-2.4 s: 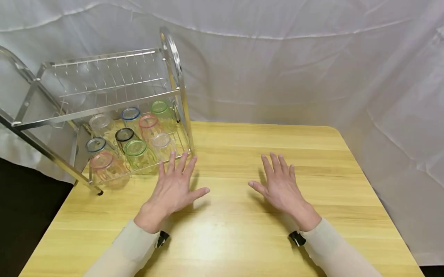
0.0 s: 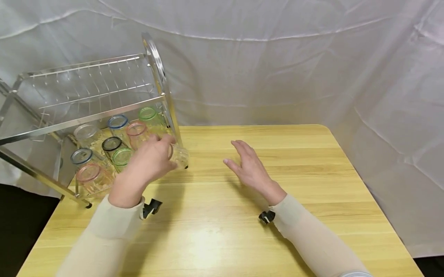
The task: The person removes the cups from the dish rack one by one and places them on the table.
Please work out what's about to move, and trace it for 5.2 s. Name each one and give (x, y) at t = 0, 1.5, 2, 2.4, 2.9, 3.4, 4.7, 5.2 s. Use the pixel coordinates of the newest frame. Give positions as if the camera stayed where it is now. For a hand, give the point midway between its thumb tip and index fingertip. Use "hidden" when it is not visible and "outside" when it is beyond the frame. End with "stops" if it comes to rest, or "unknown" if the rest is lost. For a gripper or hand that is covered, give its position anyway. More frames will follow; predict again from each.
clear glass cup: (177, 156) (221, 152) (224, 150) (225, 150) (231, 152) (234, 151) (287, 139) (310, 143)
left hand: (178, 153) (223, 152) (225, 151) (226, 151) (231, 153) (227, 152) (183, 164) unknown
right hand: (230, 150) (240, 148) (235, 148) (235, 148) (237, 147) (241, 145) (290, 132) (310, 137)

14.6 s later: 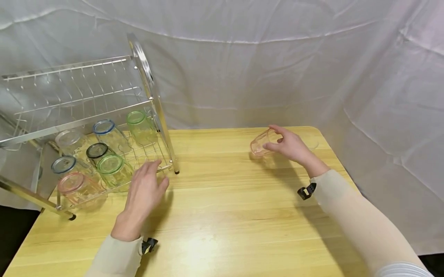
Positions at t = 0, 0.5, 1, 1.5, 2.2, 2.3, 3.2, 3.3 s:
pink glass cup: (264, 143) (273, 145) stops

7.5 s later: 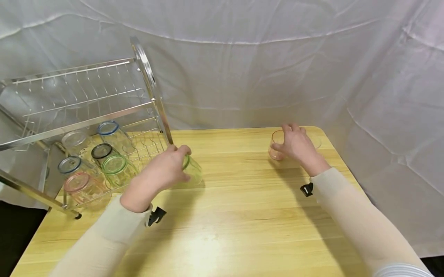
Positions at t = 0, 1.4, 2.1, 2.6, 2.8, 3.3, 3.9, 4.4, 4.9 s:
green glass cup: (191, 170) (229, 168) (232, 168) (236, 165) (238, 161) (242, 149) (246, 146) (249, 147) (250, 146)
left hand: (192, 165) (226, 168) (231, 169) (222, 168) (212, 169) (177, 167) (171, 168) stops
right hand: (278, 134) (244, 161) (242, 162) (246, 159) (247, 155) (248, 143) (246, 139) (249, 139) (250, 139)

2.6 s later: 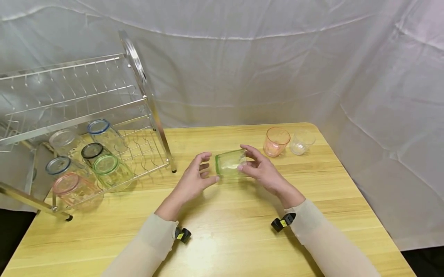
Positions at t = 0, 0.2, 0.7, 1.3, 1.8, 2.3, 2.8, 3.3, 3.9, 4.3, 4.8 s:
green glass cup: (231, 163) (233, 159) (237, 147) (240, 144) (244, 144) stops
left hand: (217, 166) (207, 168) (171, 166) (165, 166) (166, 168) (167, 169) (168, 170) (168, 170) (168, 170) (168, 170) (142, 156)
right hand: (240, 156) (242, 152) (243, 140) stops

